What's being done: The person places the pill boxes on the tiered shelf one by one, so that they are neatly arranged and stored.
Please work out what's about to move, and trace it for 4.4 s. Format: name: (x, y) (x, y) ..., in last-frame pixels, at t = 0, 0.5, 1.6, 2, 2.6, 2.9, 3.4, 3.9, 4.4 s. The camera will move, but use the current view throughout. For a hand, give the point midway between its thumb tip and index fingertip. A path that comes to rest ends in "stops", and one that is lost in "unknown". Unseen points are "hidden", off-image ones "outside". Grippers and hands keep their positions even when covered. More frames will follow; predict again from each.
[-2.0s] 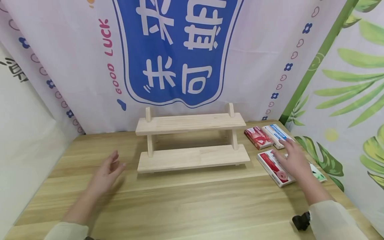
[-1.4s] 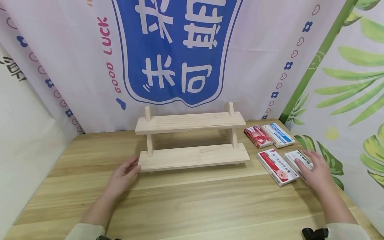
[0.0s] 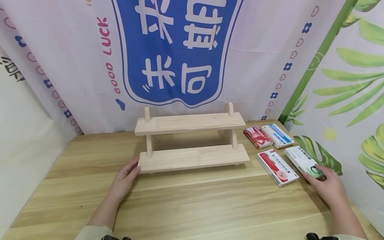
white and green pill box: (304, 162) (289, 142) (224, 117) (202, 118) (180, 121) (176, 122) (173, 122) (173, 122) (169, 121)
right hand: (305, 167) (290, 147) (227, 123) (205, 123) (183, 124) (178, 125) (178, 125) (181, 124) (178, 121)

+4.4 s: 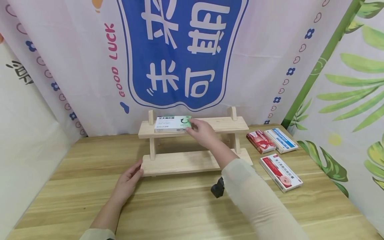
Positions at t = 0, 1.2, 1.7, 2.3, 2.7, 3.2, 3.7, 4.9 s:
white pill box with red stripe: (281, 173) (281, 173) (281, 173) (281, 173) (281, 173) (281, 173) (279, 170) (279, 165)
right hand: (181, 124) (200, 124) (226, 129) (255, 141) (268, 151) (275, 160) (278, 171) (278, 171)

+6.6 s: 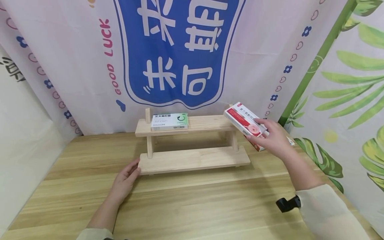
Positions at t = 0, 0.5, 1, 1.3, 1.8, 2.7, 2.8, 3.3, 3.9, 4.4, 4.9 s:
white pill box with red stripe: (245, 121) (226, 122) (215, 123) (212, 124) (212, 123) (209, 120) stops
right hand: (246, 128) (227, 128) (216, 129) (214, 130) (218, 128) (219, 122) (219, 122) (220, 120) (233, 121) (250, 128) (257, 137)

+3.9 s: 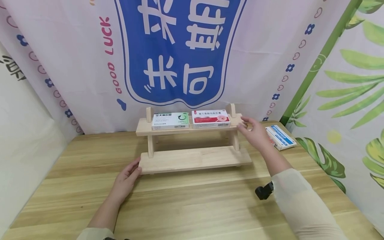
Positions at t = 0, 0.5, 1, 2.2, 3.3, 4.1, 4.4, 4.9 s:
red pill box: (261, 138) (261, 138) (259, 137) (259, 138) (264, 135) (258, 117) (242, 116) (209, 123)
right hand: (234, 120) (251, 128) (258, 137) (258, 142) (266, 139) (263, 124) (248, 123) (218, 130)

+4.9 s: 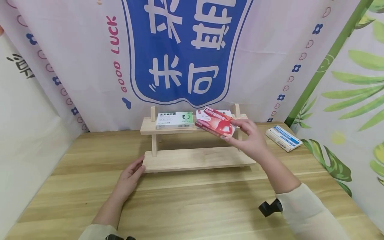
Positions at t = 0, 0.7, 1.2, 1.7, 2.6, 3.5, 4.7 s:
red pill box: (215, 123) (189, 144) (178, 154) (173, 160) stops
right hand: (222, 130) (196, 148) (185, 158) (179, 163) (180, 160) (204, 152) (275, 139)

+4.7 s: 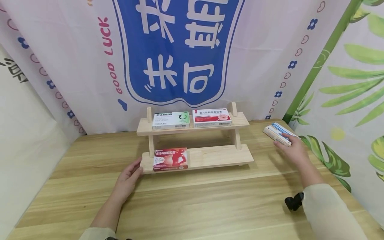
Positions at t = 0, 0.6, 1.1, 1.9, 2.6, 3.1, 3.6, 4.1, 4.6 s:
white and blue pill box: (280, 134) (281, 135) (281, 137) (278, 138) (278, 140) (280, 140) (286, 136) (281, 129) (261, 128)
right hand: (273, 137) (278, 141) (277, 146) (277, 148) (279, 146) (280, 145) (287, 143) (285, 138) (268, 137)

